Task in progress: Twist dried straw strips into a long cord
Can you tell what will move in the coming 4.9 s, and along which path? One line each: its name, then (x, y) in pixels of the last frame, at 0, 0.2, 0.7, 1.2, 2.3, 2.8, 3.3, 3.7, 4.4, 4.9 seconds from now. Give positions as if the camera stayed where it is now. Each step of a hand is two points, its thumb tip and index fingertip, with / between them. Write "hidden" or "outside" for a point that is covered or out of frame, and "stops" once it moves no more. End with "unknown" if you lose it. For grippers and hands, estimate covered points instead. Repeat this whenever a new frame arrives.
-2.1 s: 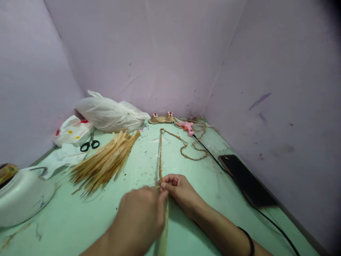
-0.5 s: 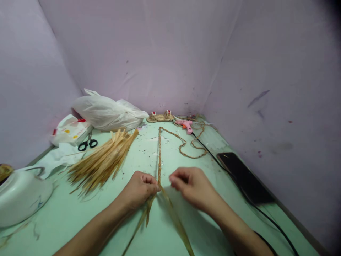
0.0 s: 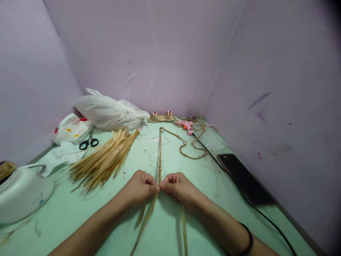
left hand: (158, 190)/(156, 196) (159, 191)/(155, 201) (163, 200)/(162, 201) (159, 193)/(157, 197) (158, 195)/(157, 199) (159, 208)/(160, 211) (163, 188)/(161, 196) (157, 195)/(153, 199) (163, 196)/(158, 199) (156, 199)/(153, 207)
right hand: (160, 187)/(164, 190) (161, 188)/(163, 190) (159, 191)/(163, 185) (161, 194)/(161, 192) (162, 192)/(164, 191) (160, 192)/(163, 190) (158, 191)/(162, 189) (164, 195)/(164, 196) (164, 189)/(167, 194) (163, 196)/(163, 197)

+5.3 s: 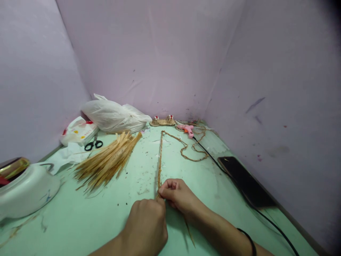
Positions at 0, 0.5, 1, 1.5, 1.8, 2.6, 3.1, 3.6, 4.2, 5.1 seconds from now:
left hand: (161, 213)/(161, 215) (160, 196)/(160, 200) (154, 199)/(156, 204) (159, 198)/(156, 200) (158, 199)/(157, 202) (155, 200)/(156, 205) (155, 201)/(158, 206) (151, 200)/(153, 204) (121, 160)/(121, 164) (111, 145)/(112, 146)
right hand: (161, 194)/(162, 194) (157, 194)/(161, 193) (164, 207)/(165, 216) (161, 191)/(165, 196) (161, 195)/(165, 201) (160, 198)/(161, 199) (159, 203)/(162, 198) (161, 199)/(161, 198) (158, 196)/(157, 198) (158, 196)/(157, 199)

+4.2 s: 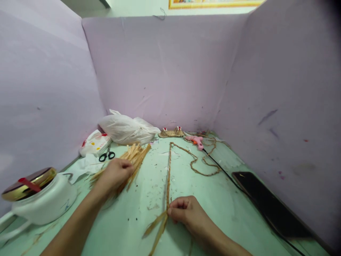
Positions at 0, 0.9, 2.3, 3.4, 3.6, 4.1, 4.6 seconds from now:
long flat straw strip: hidden hidden (129, 222) (129, 231) (130, 239) (133, 242) (145, 250)
left hand: (133, 172)/(133, 176) (124, 157)/(125, 158) (152, 201)/(153, 205) (156, 212)/(155, 214) (160, 219)/(159, 219) (166, 213)/(161, 214) (169, 214)/(162, 214)

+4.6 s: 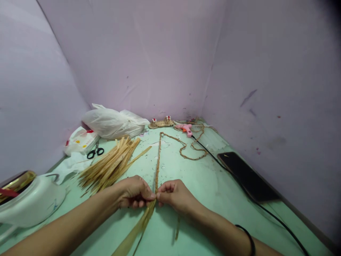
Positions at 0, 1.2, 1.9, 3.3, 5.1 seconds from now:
long flat straw strip: (135, 232) (171, 248) (183, 246) (177, 247) (176, 240)
left hand: (157, 198)/(151, 199) (167, 196)/(158, 204) (163, 198)/(162, 204) (161, 201)/(158, 209) unknown
right hand: (157, 197)/(158, 198) (157, 201)/(161, 199) (162, 200)/(163, 197) (166, 200)/(168, 203) (158, 199)/(160, 203)

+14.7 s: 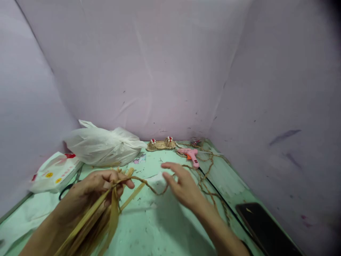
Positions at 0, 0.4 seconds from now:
twisted straw cord: (156, 192) (158, 179)
long flat straw strip: (88, 217) (128, 225)
left hand: (112, 184)/(114, 185) (129, 196)/(132, 197)
right hand: (168, 172)/(164, 168) (157, 179)/(158, 185)

